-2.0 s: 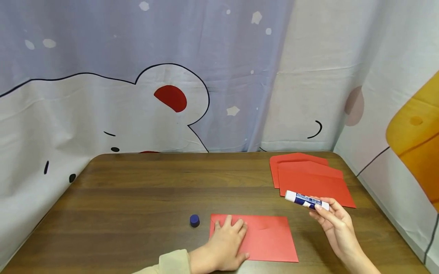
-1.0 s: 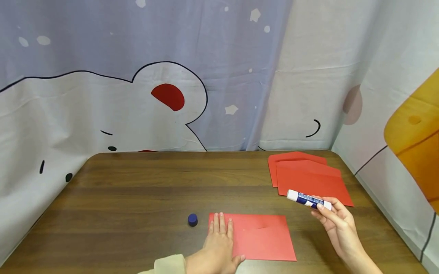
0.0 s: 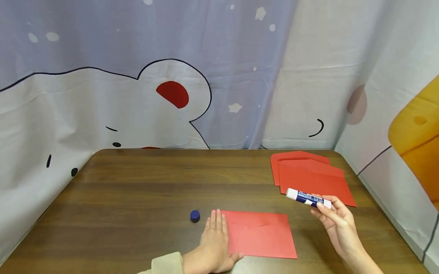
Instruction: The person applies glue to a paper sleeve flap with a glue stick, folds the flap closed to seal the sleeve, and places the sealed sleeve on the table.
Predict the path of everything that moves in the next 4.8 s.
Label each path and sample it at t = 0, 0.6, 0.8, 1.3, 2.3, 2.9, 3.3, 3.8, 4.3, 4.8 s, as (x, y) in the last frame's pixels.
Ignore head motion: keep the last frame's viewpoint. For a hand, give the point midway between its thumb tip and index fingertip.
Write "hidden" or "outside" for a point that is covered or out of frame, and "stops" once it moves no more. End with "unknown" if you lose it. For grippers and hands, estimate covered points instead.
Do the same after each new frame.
left hand: (233, 233) (245, 232) (259, 233) (261, 235) (285, 235) (287, 237) (282, 229) (245, 224) (233, 227) (232, 222)

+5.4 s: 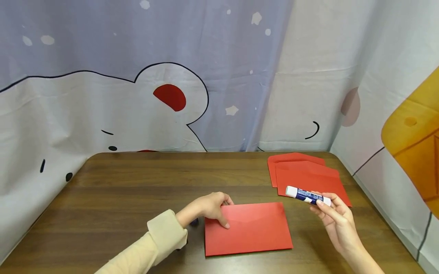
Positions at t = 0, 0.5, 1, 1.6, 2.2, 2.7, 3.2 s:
red paper envelope: (247, 228) (227, 204) (178, 188) (151, 202) (149, 206) (148, 207) (151, 205)
left hand: (230, 216) (209, 195) (167, 182) (141, 192) (141, 199) (143, 193) (176, 175)

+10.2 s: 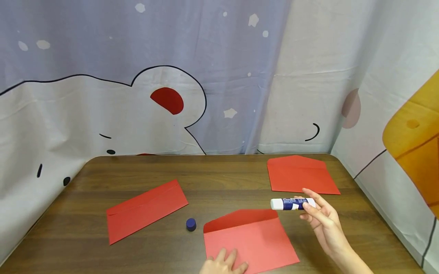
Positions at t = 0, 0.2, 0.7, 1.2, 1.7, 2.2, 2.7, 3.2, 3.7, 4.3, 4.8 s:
blue and white glue stick: (293, 204) (289, 204) (285, 208) (283, 210) (281, 213) (279, 214) (273, 214) (264, 214) (251, 214) (230, 213) (211, 212)
red paper envelope: (248, 241) (245, 237) (245, 231) (245, 228) stops
left hand: (247, 271) (242, 267) (233, 256) (231, 250) (230, 249) (232, 250) stops
right hand: (302, 197) (297, 199) (288, 201) (280, 203) (276, 207) (275, 210) (269, 210) (260, 210) (247, 210) (225, 210) (207, 210)

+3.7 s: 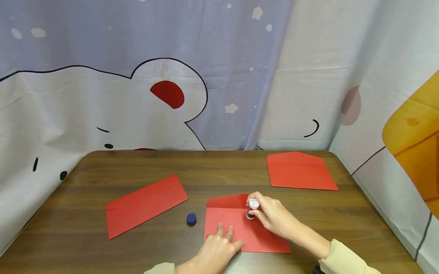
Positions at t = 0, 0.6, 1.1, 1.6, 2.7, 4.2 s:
blue and white glue stick: (252, 209) (231, 209) (212, 208) (208, 208) (209, 208) (226, 209)
right hand: (248, 206) (226, 206) (208, 205) (205, 205) (205, 204) (222, 206)

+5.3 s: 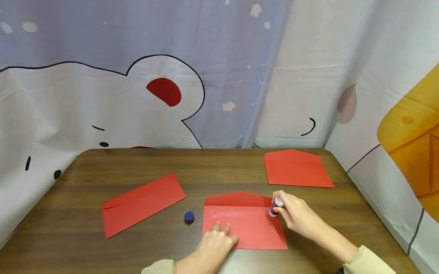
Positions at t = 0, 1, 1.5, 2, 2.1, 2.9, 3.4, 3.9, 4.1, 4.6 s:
blue and white glue stick: (276, 207) (268, 206) (243, 204) (216, 204) (211, 205) (234, 207) (245, 207) (245, 212) (248, 211) (243, 212)
right hand: (271, 204) (263, 202) (238, 201) (211, 202) (207, 202) (229, 204) (240, 204) (241, 208) stops

